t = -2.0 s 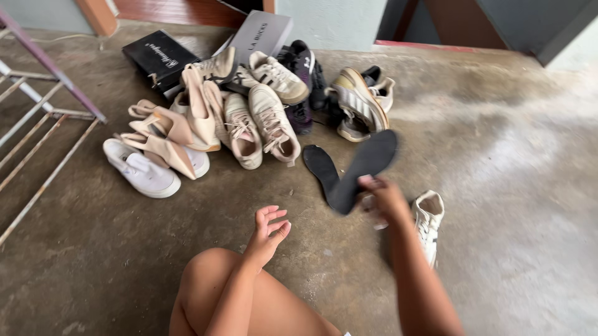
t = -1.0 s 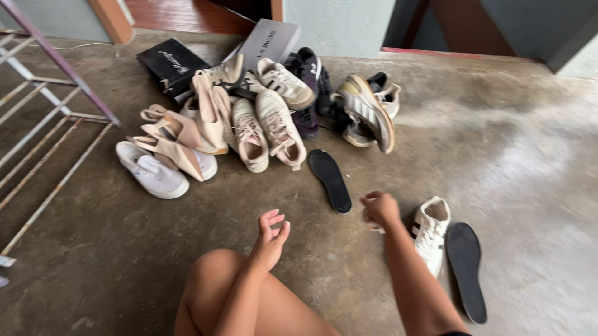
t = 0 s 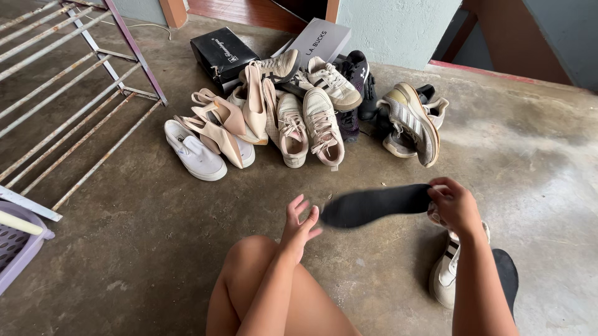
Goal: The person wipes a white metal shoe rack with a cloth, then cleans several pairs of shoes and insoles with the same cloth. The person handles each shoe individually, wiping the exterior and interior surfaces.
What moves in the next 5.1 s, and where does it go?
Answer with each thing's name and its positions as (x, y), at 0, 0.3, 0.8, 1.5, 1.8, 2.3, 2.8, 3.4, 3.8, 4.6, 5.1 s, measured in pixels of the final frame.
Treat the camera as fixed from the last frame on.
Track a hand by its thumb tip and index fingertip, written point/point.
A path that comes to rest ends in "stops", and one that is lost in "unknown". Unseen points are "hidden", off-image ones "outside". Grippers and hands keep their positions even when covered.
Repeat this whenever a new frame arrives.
black insole: (376, 204) (355, 198) (330, 187) (326, 178) (331, 181) (335, 191) (347, 188) (335, 183) (318, 189) (499, 226) (512, 292)
white patterned cloth: (435, 214) (406, 187) (310, 215) (295, 205) (312, 188) (383, 194) (358, 202) (304, 214) (367, 162) (499, 283) outside
left hand: (315, 208)/(301, 196) (331, 229)/(330, 215) (324, 229)/(317, 203) (315, 226)/(313, 204) (312, 226)/(303, 194) (315, 229)/(307, 194) (338, 234)/(327, 198) (314, 225)/(306, 197) (308, 222)/(302, 191) (303, 207)/(297, 202) (307, 209)/(299, 203)
right hand: (430, 190)/(430, 185) (407, 164)/(413, 163) (306, 222)/(302, 212) (303, 222)/(289, 210) (321, 198)/(305, 184) (391, 181)/(381, 183) (358, 168)/(354, 170) (314, 219)/(303, 207) (364, 153)/(365, 149) (495, 248)/(499, 251) (533, 320)/(546, 334)

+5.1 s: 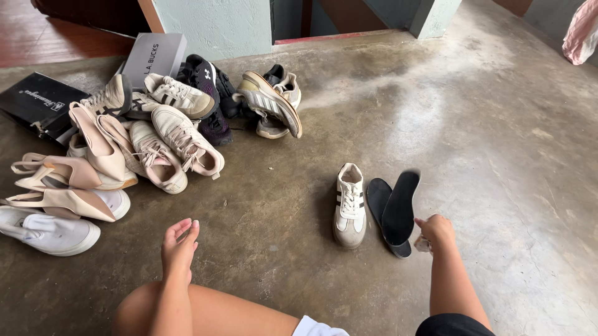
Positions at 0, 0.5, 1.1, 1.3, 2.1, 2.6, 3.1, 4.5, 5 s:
white patterned cloth: (423, 243) (343, 185) (256, 157) (261, 157) (224, 175) (242, 207) (237, 210) (204, 177) (187, 195)
cream sneaker with pinkish laces: (187, 142) (187, 142) (187, 142) (187, 142) (188, 136) (207, 172) (176, 177) (161, 142) (142, 167)
left hand: (197, 224)/(189, 222) (193, 218)/(186, 216) (186, 173)/(187, 168) (181, 174)/(184, 168) (158, 209)/(160, 201) (210, 211)/(191, 201) (185, 204)/(156, 196) (181, 198)/(169, 197) (144, 200)/(151, 193)
right hand: (416, 217)/(428, 223) (345, 175)/(351, 160) (261, 152)/(256, 146) (264, 148)/(261, 146) (216, 161)/(225, 158) (237, 204)/(239, 204) (226, 194)/(225, 184) (174, 197)/(201, 154) (177, 207)/(175, 180)

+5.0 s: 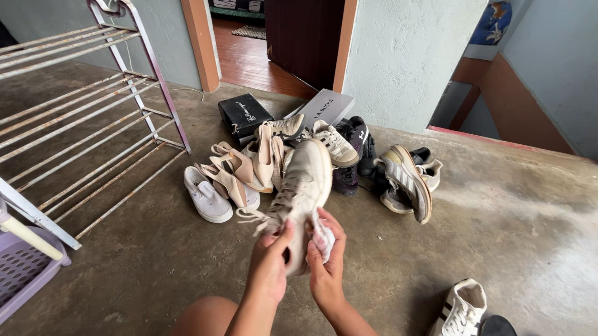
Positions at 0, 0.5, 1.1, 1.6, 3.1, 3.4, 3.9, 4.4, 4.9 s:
white patterned cloth: (322, 238) (311, 196) (193, 170) (207, 185) (268, 193) (246, 227) (227, 244) (237, 229) (240, 231)
cream sneaker with pinkish laces: (301, 199) (270, 186) (175, 163) (198, 166) (228, 211) (222, 204) (214, 224) (217, 234) (214, 238)
left hand: (291, 224)/(294, 220) (253, 199)/(259, 190) (187, 201)/(182, 180) (184, 186)/(211, 172) (226, 225)/(234, 214) (225, 223)/(231, 208) (223, 251)/(227, 237) (236, 260)/(229, 247) (234, 263)/(227, 249)
right hand: (310, 243)/(321, 222) (306, 198)/(310, 180) (200, 184)/(189, 156) (216, 207)/(197, 178) (267, 202)/(265, 178) (254, 239)/(239, 221) (235, 264)/(213, 248) (253, 245)/(220, 244) (257, 243)/(225, 242)

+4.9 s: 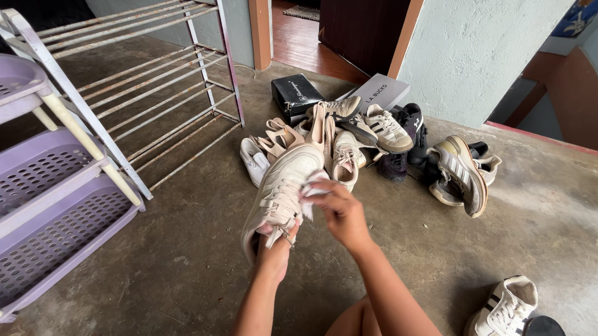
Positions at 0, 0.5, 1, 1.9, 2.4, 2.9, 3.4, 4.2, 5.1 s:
white patterned cloth: (313, 189) (295, 199) (287, 197) (291, 175) (294, 188) (263, 178) (284, 246) (292, 239) (269, 228)
cream sneaker with pinkish laces: (283, 196) (279, 207) (270, 214) (267, 216) (267, 212) (266, 231) (257, 228) (251, 222) (274, 206)
left hand: (297, 222)/(289, 209) (289, 238)/(286, 218) (257, 231)/(266, 222) (276, 242)/(277, 229) (260, 235)/(264, 222) (225, 228)/(254, 217) (221, 234)/(244, 219) (206, 230)/(235, 216) (253, 241)/(270, 229)
right hand: (325, 203)/(301, 197) (311, 212)/(292, 214) (302, 227)/(284, 215) (287, 200)/(267, 196) (300, 212)/(276, 190) (279, 200)/(260, 181) (302, 260)/(286, 247) (306, 255)/(290, 236) (268, 257)/(255, 237)

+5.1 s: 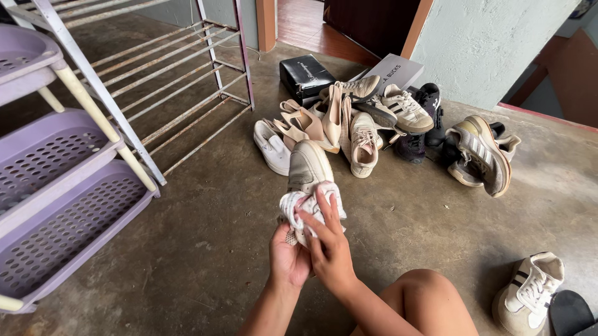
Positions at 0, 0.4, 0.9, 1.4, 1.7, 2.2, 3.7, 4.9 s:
white patterned cloth: (311, 205) (362, 164) (343, 170) (287, 220) (330, 201) (322, 223) (343, 198) (312, 219)
cream sneaker with pinkish laces: (309, 184) (305, 191) (281, 213) (274, 219) (300, 211) (291, 210) (308, 216) (283, 186)
left hand: (289, 220)/(305, 207) (295, 218)/(298, 205) (308, 239)/(308, 229) (294, 239)/(297, 230) (308, 243)/(315, 230) (304, 216)/(298, 203) (324, 246)/(320, 238) (321, 232)/(302, 204)
right hand: (310, 234)/(298, 214) (369, 174)/(372, 151) (349, 183)/(366, 146) (302, 234)/(283, 209) (331, 205)/(327, 194) (324, 234)/(323, 221) (356, 197)/(348, 195) (331, 215)/(334, 212)

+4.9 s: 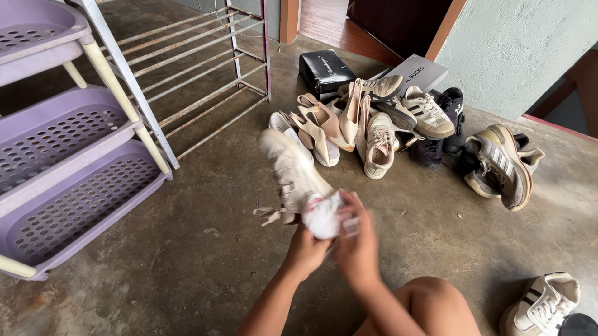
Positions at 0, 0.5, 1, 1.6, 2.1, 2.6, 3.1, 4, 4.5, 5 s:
white patterned cloth: (326, 215) (364, 187) (329, 203) (379, 149) (365, 177) (354, 154) (317, 184) (312, 183) (332, 172) (352, 164)
cream sneaker with pinkish laces: (297, 179) (321, 184) (309, 177) (340, 172) (326, 193) (312, 195) (301, 193) (287, 207) (292, 203) (296, 199)
left hand: (333, 229)/(315, 199) (344, 246)/(331, 216) (319, 251)/(317, 226) (309, 229)/(319, 218) (278, 198)/(305, 195) (283, 200)/(303, 193) (288, 207)/(293, 199) (312, 222)/(316, 224) (317, 224)/(317, 222) (314, 218)/(317, 216)
right hand: (345, 213)/(349, 210) (369, 191)/(372, 176) (340, 208)/(338, 194) (356, 159)/(382, 143) (354, 182)/(368, 177) (346, 173)/(336, 151) (341, 206)/(322, 184) (323, 204)/(293, 186) (330, 199)/(319, 176) (364, 188)/(347, 162)

